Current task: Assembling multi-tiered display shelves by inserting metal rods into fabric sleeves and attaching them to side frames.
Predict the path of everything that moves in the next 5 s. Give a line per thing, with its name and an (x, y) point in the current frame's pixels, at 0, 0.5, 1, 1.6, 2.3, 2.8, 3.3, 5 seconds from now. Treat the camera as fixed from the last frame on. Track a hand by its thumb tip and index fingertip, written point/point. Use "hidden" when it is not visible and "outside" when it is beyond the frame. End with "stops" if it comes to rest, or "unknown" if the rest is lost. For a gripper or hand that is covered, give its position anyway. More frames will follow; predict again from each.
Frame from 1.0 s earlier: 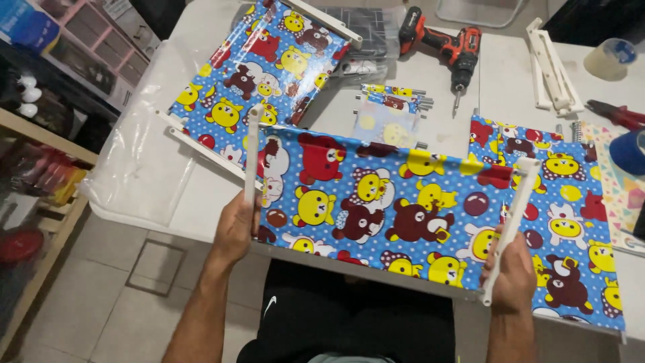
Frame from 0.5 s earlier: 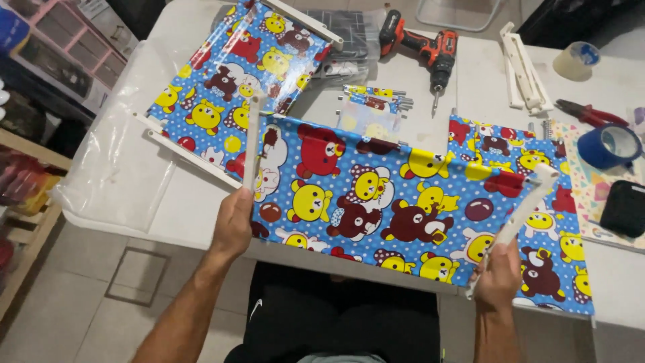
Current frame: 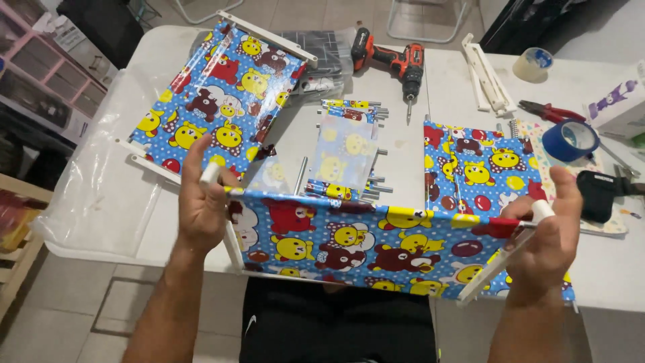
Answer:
bear-print fabric shelf with white side frames: (368, 242) (357, 248) (365, 211) (199, 106) (203, 119) stops
bear-print fabric panel with metal rods: (501, 197) (501, 197) (501, 197) (501, 197) (501, 197) (511, 165) (487, 166) (334, 219)
left hand: (214, 185)/(208, 139) (181, 209)/(201, 209) (227, 221)/(235, 203) (170, 175)/(174, 180) (274, 243)/(271, 235) (349, 255)/(351, 246) (428, 213)/(410, 187) (322, 167)/(330, 160)
right hand: (553, 218)/(553, 170) (538, 226)/(530, 237) (528, 194)/(543, 161) (472, 243)/(469, 236) (490, 209)/(493, 205) (545, 212)/(554, 214) (566, 225)/(575, 207) (334, 305)/(329, 284)

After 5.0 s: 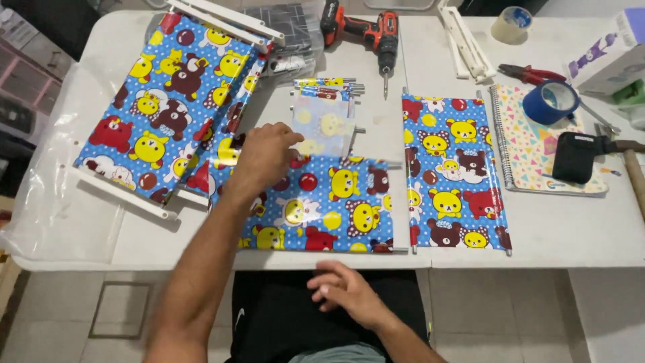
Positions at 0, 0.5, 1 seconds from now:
bear-print fabric panel with metal rods: (314, 205) (296, 209) (296, 209)
right hand: (322, 289)/(317, 269) (326, 290)/(323, 282) (325, 283)/(324, 278)

